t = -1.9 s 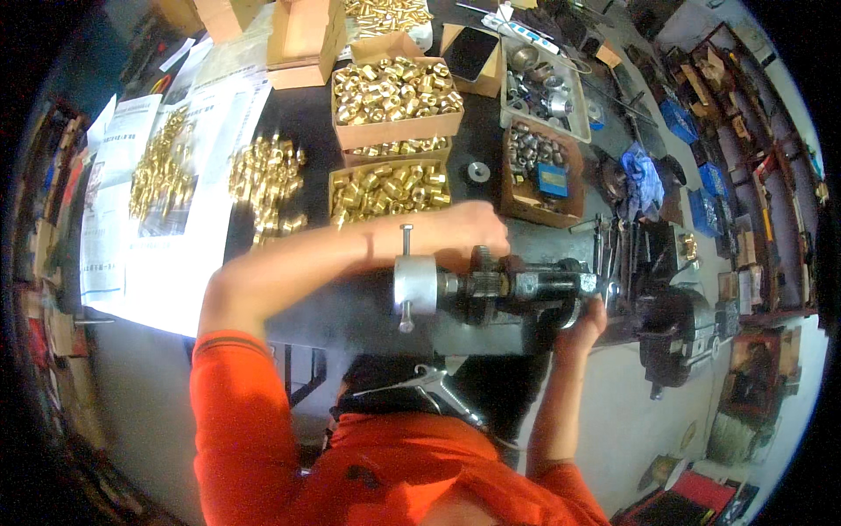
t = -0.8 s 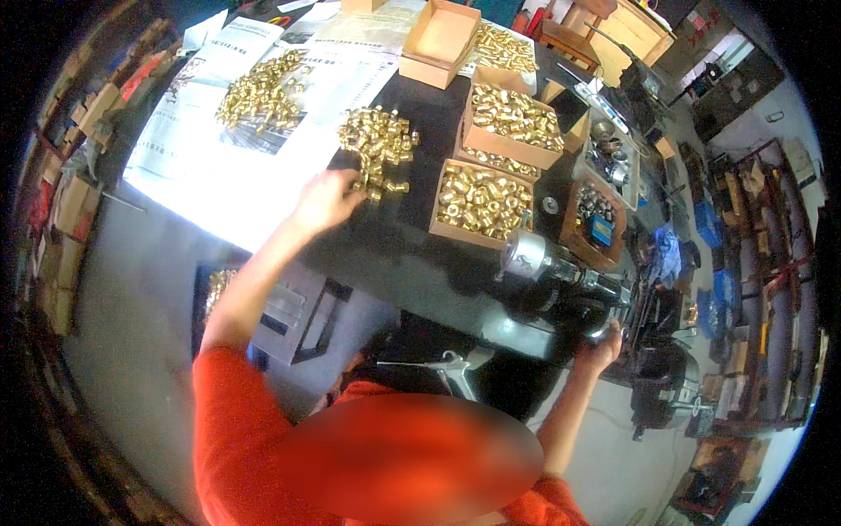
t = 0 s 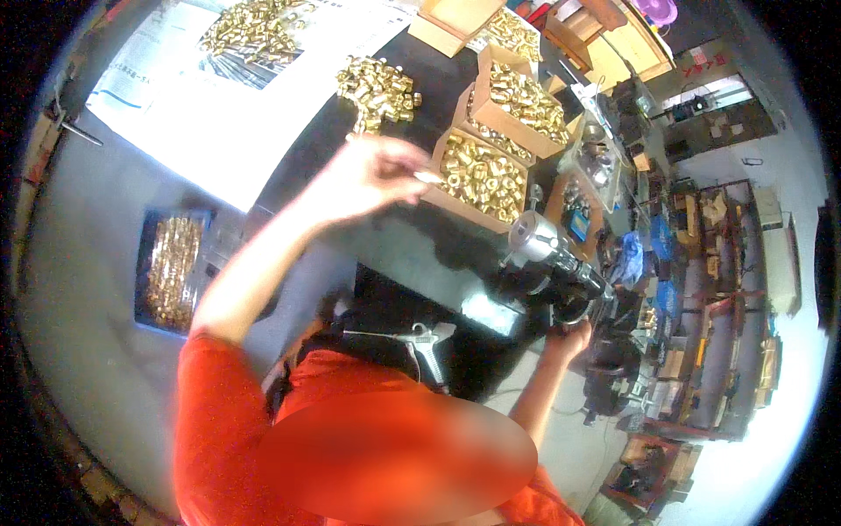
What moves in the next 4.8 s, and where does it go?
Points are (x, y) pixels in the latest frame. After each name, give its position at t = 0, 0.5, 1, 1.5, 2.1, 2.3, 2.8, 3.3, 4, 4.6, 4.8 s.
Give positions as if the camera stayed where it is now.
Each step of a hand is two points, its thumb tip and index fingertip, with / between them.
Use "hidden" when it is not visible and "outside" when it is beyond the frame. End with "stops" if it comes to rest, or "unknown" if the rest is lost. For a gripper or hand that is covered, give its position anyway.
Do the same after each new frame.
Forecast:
metal crank handle of threading machine: (583, 323) (585, 321) (617, 309) (584, 303) (588, 281) (608, 297) (589, 275) (585, 334) (576, 313) stops
small brass fitting: (428, 178) (518, 223) (511, 226) (508, 225) (512, 223) (511, 221) (466, 159) hidden hidden hidden hidden
small brass fitting: hidden hidden hidden hidden hidden hidden hidden hidden (360, 146) (504, 216) (513, 222)
left hand: (421, 189)/(433, 174) (509, 231)/(517, 225) (504, 232)/(517, 223) (501, 234)/(511, 217) (517, 214)/(509, 217) (515, 211)/(506, 218) (470, 159)/(467, 155) (412, 128)/(406, 119) (352, 152)/(359, 137) (497, 217)/(502, 207) (503, 221)/(510, 216)
right hand: (584, 315)/(579, 304) (587, 318)/(584, 316) (638, 309)/(629, 317) (583, 292)/(578, 289) (596, 268)/(588, 263) (636, 290)/(630, 287) (598, 263)/(589, 262) (608, 341)/(592, 342) (580, 313)/(572, 310) stops

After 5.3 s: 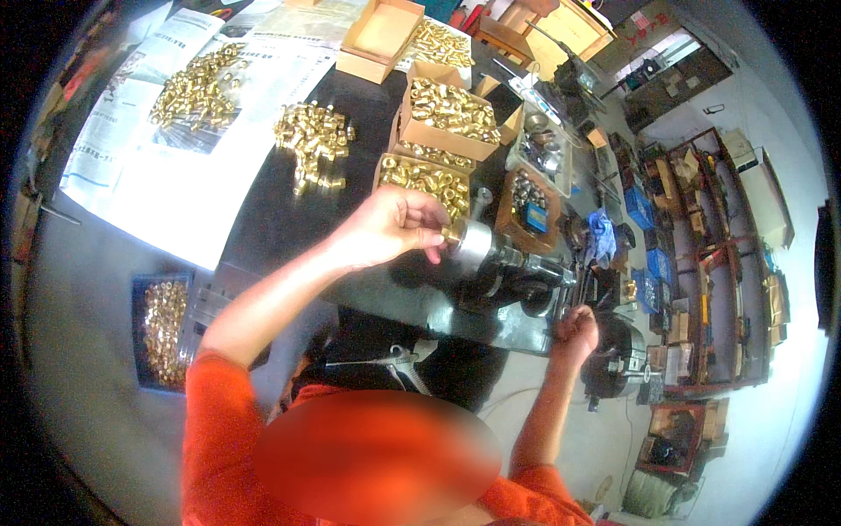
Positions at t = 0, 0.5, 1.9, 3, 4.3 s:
metal crank handle of threading machine: (573, 310) (571, 269) (564, 258) (551, 294) (583, 302)
small brass fitting: (451, 234) (452, 235) (403, 190) hidden hidden
small brass fitting: hidden hidden hidden (288, 180) (446, 235)
left hand: (441, 240)/(448, 232) (441, 239)/(450, 229) (407, 197)/(401, 191) (294, 198)/(293, 189) (438, 243)/(446, 233)
right hand: (589, 311)/(578, 316) (581, 252)/(571, 249) (577, 241)/(567, 242) (557, 295)/(549, 296) (607, 294)/(594, 299)

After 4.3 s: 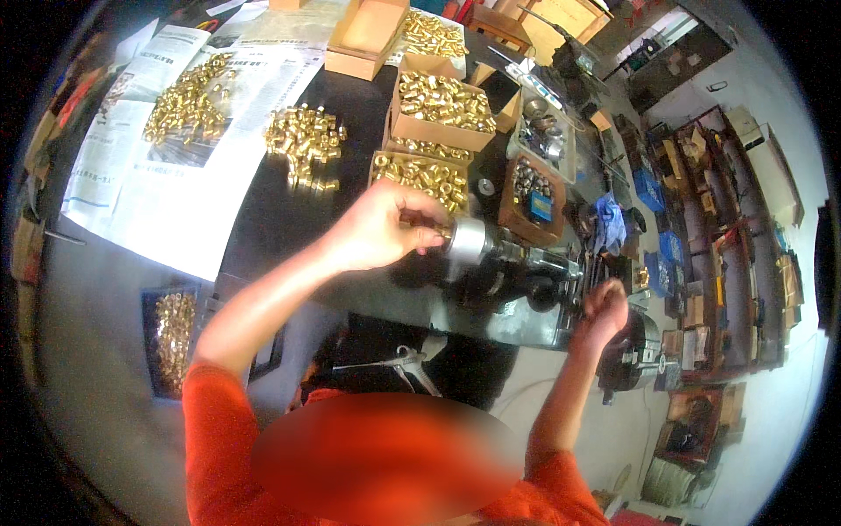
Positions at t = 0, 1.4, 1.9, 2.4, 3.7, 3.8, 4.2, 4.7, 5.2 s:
metal crank handle of threading machine: (594, 295) (576, 306) (596, 274) (562, 294) (567, 297) (567, 297) (574, 308) (571, 294) (581, 305)
small brass fitting: (444, 233) (442, 235) (403, 145) (393, 154) hidden hidden hidden hidden hidden
left hand: (437, 242)/(444, 230) (435, 228)/(437, 227) (400, 159)/(399, 144) (380, 151)/(383, 142) (441, 231)/(450, 222) (440, 229)/(449, 221) (443, 232)/(448, 230) stops
right hand: (619, 286)/(606, 292) (596, 304)/(585, 308) (618, 267)/(610, 262) (566, 294)/(559, 292) (571, 297)/(563, 295) (572, 298)/(565, 296) (589, 304)/(581, 307) (575, 294)/(568, 296) (599, 305)/(589, 311)

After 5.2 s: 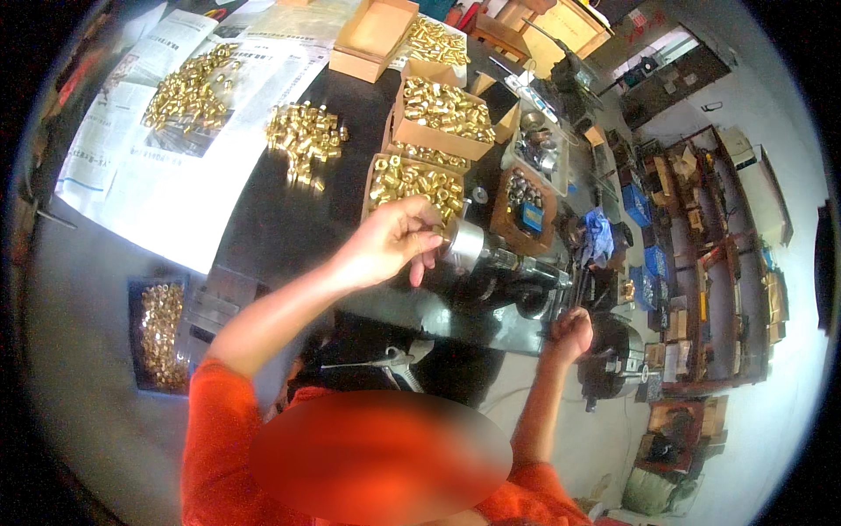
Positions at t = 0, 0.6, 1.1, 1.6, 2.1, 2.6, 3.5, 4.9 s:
metal crank handle of threading machine: (566, 313) (561, 271) (550, 297) (569, 311) (547, 293) (544, 297) (543, 300) (563, 316)
small brass fitting: (442, 235) (441, 236) (436, 239) (425, 237) (400, 163) hidden hidden hidden
small brass fitting: hidden hidden hidden hidden hidden hidden (312, 208) (442, 237)
left hand: (437, 240)/(438, 235) (436, 242)/(442, 231) (433, 240)/(435, 232) (422, 238)/(422, 229) (402, 188)/(397, 180) (310, 167)/(308, 162) (318, 217)/(312, 211) (435, 239)/(441, 232)
right hand: (583, 313)/(574, 318) (563, 257)/(555, 256) (553, 292)/(548, 291) (604, 313)/(591, 313) (555, 288)/(545, 287) (547, 298)/(542, 293) (548, 300)/(542, 299) (582, 317)/(573, 317)

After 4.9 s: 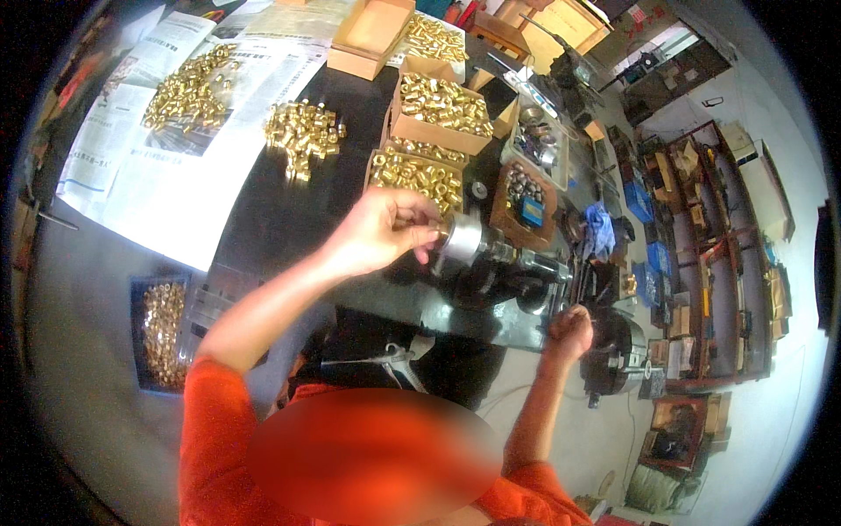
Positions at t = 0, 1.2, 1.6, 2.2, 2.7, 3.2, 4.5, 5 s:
metal crank handle of threading machine: (565, 312) (550, 294) (575, 279) (549, 282) (545, 296) (548, 297) (560, 309) (584, 284)
small brass fitting: (440, 231) (432, 230) (430, 228) (408, 201) (406, 167) hidden hidden hidden
small brass fitting: hidden hidden hidden hidden hidden (297, 175) (442, 229) (437, 232)
left hand: (434, 233)/(439, 226) (431, 219)/(425, 235) (424, 213)/(413, 247) (408, 205)/(401, 199) (405, 172)/(400, 161) (298, 184)/(294, 171) (438, 229)/(440, 228) (432, 231)/(435, 231)
right hand: (584, 312)/(575, 313) (557, 292)/(546, 295) (604, 270)/(595, 267) (557, 279)/(548, 275) (552, 297)/(547, 294) (551, 298)/(547, 296) (575, 307)/(564, 310) (610, 268)/(601, 272)

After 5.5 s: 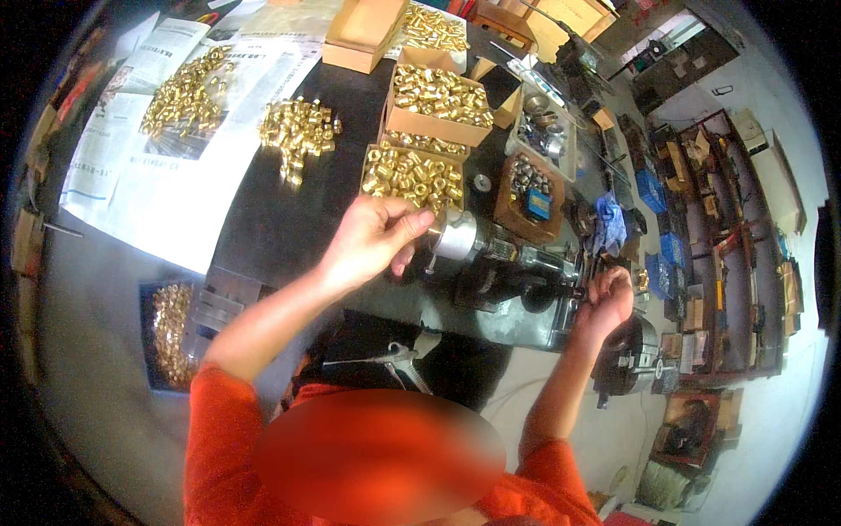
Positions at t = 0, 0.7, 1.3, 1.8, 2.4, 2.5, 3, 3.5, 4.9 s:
metal crank handle of threading machine: (593, 289) (560, 288) (558, 300) (580, 292) (546, 293) (546, 294) (551, 295) (546, 295) (561, 297)
small brass fitting: (434, 227) (429, 227) (427, 227) (420, 226) (429, 159) (434, 156) hidden hidden hidden
small brass fitting: hidden hidden hidden hidden hidden hidden hidden (286, 164) (434, 226)
left hand: (426, 221)/(421, 238) (419, 234)/(425, 220) (425, 222)/(417, 238) (415, 218)/(420, 219) (434, 168)/(430, 161) (440, 161)/(433, 156) (275, 187)/(275, 182) (297, 179)/(292, 164) (426, 227)/(429, 220)
right hand: (621, 273)/(613, 275) (568, 284)/(561, 286) (573, 297)/(562, 303) (615, 291)/(605, 290) (554, 294)/(550, 289) (553, 296)/(549, 291) (556, 295)/(553, 292) (556, 297)/(550, 294) (566, 298)/(559, 296)

